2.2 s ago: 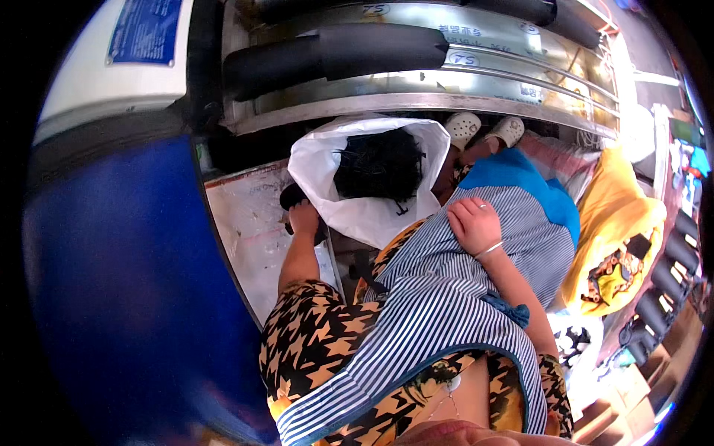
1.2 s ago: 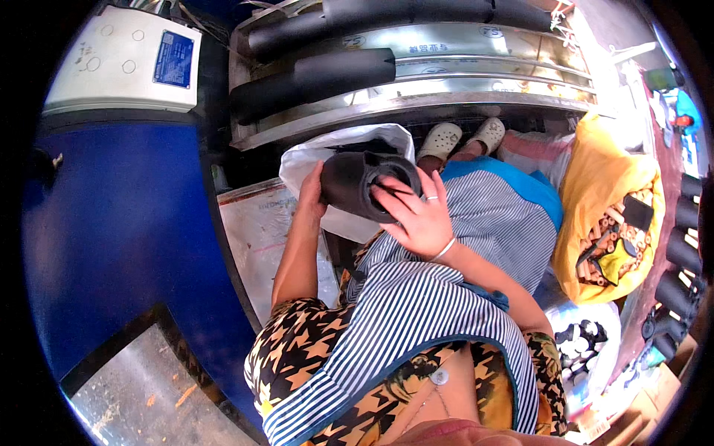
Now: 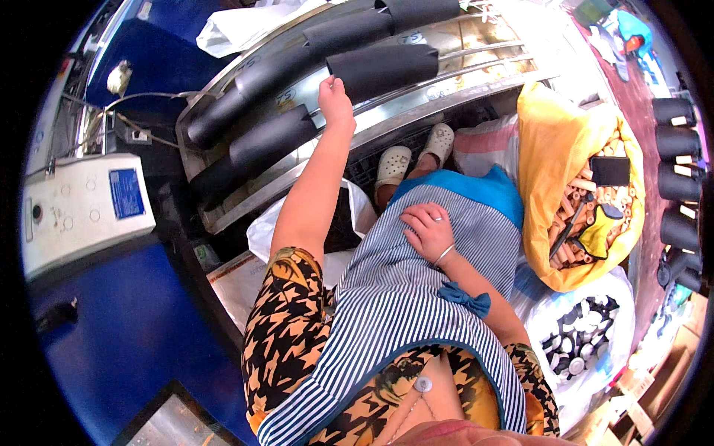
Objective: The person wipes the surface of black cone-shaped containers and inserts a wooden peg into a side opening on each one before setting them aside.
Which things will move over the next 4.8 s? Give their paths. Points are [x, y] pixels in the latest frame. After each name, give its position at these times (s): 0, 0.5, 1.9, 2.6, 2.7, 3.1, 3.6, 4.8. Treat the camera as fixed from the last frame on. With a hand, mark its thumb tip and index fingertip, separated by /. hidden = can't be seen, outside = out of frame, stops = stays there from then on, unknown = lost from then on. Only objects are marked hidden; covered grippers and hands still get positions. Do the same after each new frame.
black plastic jug body: [383, 70] [433, 64] stops
thin black plastic stick: hidden hidden [337, 217] [345, 222] [359, 230] [400, 249] hidden hidden
left hand: [338, 80]/[336, 76] [401, 92]/[396, 85] [336, 218]/[331, 215] [320, 215]/[324, 214] [335, 222]/[340, 219] [389, 253]/[394, 244] [376, 193]/[381, 191] [375, 182]/[377, 184]
right hand: [408, 232]/[406, 217] [415, 228]/[410, 214] [416, 244]/[410, 227] [408, 253]/[407, 237] [394, 255]/[397, 237] [413, 250]/[410, 239] [431, 212]/[435, 186] [452, 215]/[449, 199]

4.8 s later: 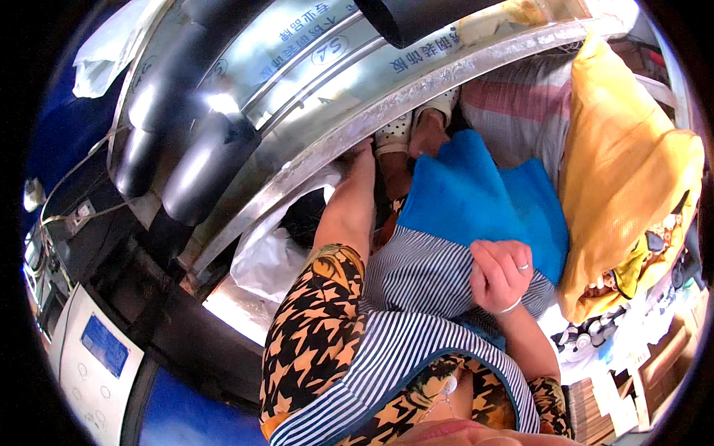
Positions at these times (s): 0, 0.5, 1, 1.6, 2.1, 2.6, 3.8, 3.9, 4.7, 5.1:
black plastic jug body: [210, 165] [210, 165] [210, 165] [202, 172] [178, 169] [210, 199] [215, 200] [218, 199] [193, 264] [213, 233]
yellow and grey wiping cloth: [636, 262] [636, 262] [636, 262] [636, 262] [636, 262] [636, 262] [631, 219] [634, 219] [210, 282] [236, 216]
left hand: [358, 141]/[360, 143] [394, 187]/[393, 181] [284, 235]/[271, 232] [271, 122]/[271, 111] [163, 166]/[159, 137] [170, 228]/[149, 205] [183, 194]/[149, 173] [182, 185]/[142, 164] [178, 266]/[129, 250] [166, 238]/[123, 209]
right hand: [479, 259]/[478, 247] [486, 250]/[487, 244] [457, 253]/[461, 245] [465, 244]/[467, 238] [467, 240]/[468, 235] [467, 241]/[468, 234] [634, 207]/[642, 203] [645, 212]/[651, 209] [191, 226]/[178, 186] [233, 155]/[246, 151]

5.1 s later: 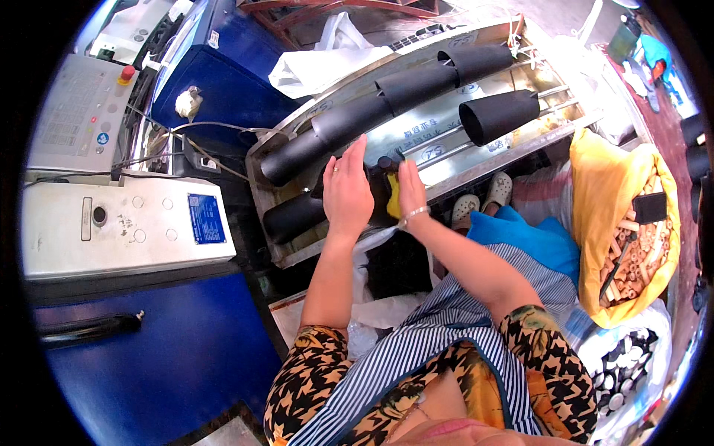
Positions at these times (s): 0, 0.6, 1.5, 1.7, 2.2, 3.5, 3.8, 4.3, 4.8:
black plastic jug body: [375, 192] [360, 197] [400, 173] [426, 154] [389, 182] [538, 250] [567, 258] [553, 287] [555, 299]
yellow and grey wiping cloth: [392, 190] [415, 180] [465, 160] [405, 220] [434, 261] [565, 318] [635, 261] [641, 284] [641, 284]
wooden peg handle: hidden hidden hidden hidden hidden hidden hidden [617, 254] [551, 305]
left hand: [360, 170]/[362, 137] [394, 180]/[386, 163] [419, 251]/[391, 246] [360, 225]/[350, 216] [360, 214]/[375, 204] [471, 267]/[459, 215] [518, 261]/[509, 228] [510, 264]/[509, 268] [530, 237]/[528, 272]
right hand: [397, 165]/[399, 171] [380, 215]/[379, 186] [433, 203]/[446, 173] [408, 245]/[409, 240] [447, 220]/[413, 210] [561, 293]/[532, 268] [639, 271]/[640, 252] [614, 265]/[620, 254] [551, 321]/[563, 304]

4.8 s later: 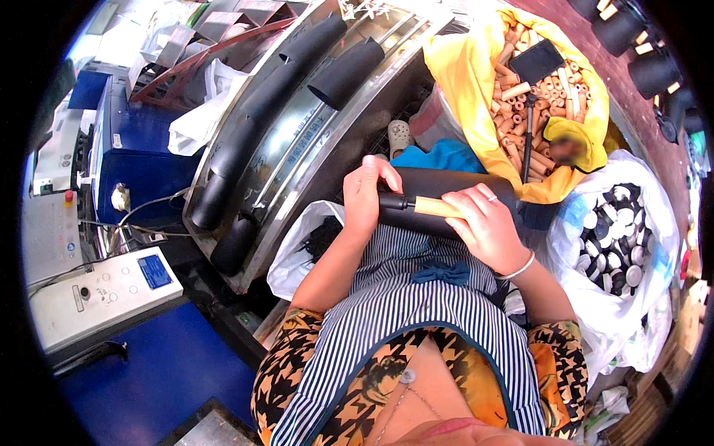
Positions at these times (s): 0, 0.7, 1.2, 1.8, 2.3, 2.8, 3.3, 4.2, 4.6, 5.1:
black plastic jug body: [441, 198] [460, 205] [465, 206] [469, 214] [391, 133] [364, 148] [351, 147] [362, 146] [352, 134] [406, 161]
wooden peg handle: [440, 207] [433, 232] [437, 222] [437, 205] [352, 174] [345, 183] [346, 183] [352, 183] [343, 182] [356, 169]
black and white round lid: hidden hidden hidden hidden hidden [413, 158] [372, 155] [369, 157] [413, 149] hidden
left hand: [365, 155]/[393, 187] [405, 195]/[415, 207] [406, 176]/[418, 197] [422, 216]/[426, 187] [363, 186]/[369, 183] [351, 176]/[365, 173] [355, 173]/[373, 168] [363, 172]/[380, 172] [364, 173]/[369, 165] [349, 185]/[344, 170]
right hand: [453, 223]/[452, 199] [427, 232]/[430, 239] [434, 236]/[446, 220] [552, 183]/[553, 187] [603, 260]/[611, 256] [427, 168]/[411, 136] [390, 176]/[369, 134] [375, 187]/[364, 127] [409, 149]/[416, 154] [533, 294]/[534, 296]

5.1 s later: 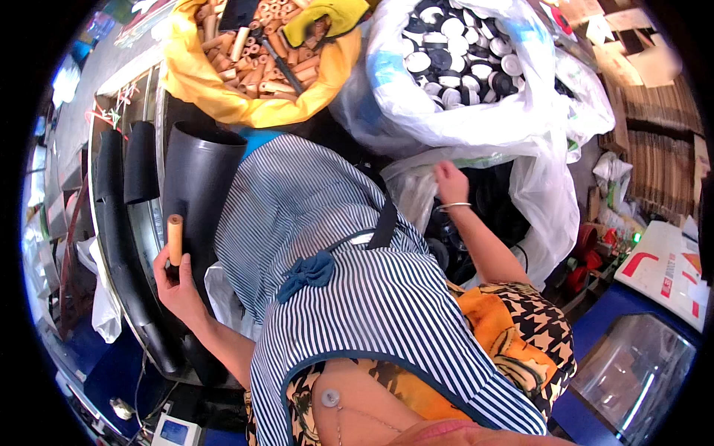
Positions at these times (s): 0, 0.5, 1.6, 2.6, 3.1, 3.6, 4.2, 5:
black plastic jug body: [201, 192] [197, 190] [183, 264] [149, 265] [184, 268] [265, 3] outside outside
wooden peg handle: [175, 239] [166, 232] [168, 274] [151, 287] [201, 304] outside outside outside
black and white round lid: hidden hidden hidden hidden [154, 355] outside hidden hidden
black round base cap: hidden hidden [200, 177] [161, 191] [206, 185] [311, 93] hidden hidden
left hand: [182, 255]/[169, 248] [178, 252]/[164, 244] [175, 301]/[167, 292] [174, 310]/[162, 307] [217, 310]/[207, 305] [178, 197]/[164, 191] [234, 200]/[232, 196] [213, 246]/[201, 238]
right hand: [433, 168]/[436, 168] [471, 190]/[478, 177] [207, 182]/[191, 159] [176, 155]/[173, 165] [195, 146]/[200, 161] outside outside [215, 11]/outside

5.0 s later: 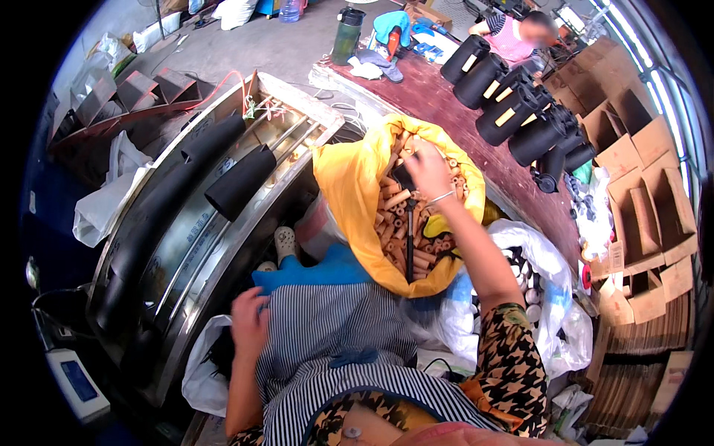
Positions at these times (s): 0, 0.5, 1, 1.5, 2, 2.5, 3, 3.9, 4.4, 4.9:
black plastic jug body: hidden hidden hidden hidden hidden [195, 406] [217, 366] [222, 359] [181, 321] [181, 118]
left hand: [262, 315]/[259, 303] [208, 402]/[208, 405] [211, 391]/[212, 392] [213, 389]/[214, 389] [204, 391]/[206, 390] [190, 424]/[189, 413] [188, 374]/[193, 364] [200, 368]/[208, 359] [192, 346]/[200, 334] [148, 209]/[163, 176]
right hand: [406, 162]/[410, 147] [295, 360]/[273, 354] [287, 366]/[268, 358] [288, 366]/[269, 358] [291, 365]/[271, 358] [285, 359]/[268, 355] [251, 395]/[219, 376] [238, 386]/[215, 364] [235, 354]/[211, 299] [252, 193]/[273, 116]

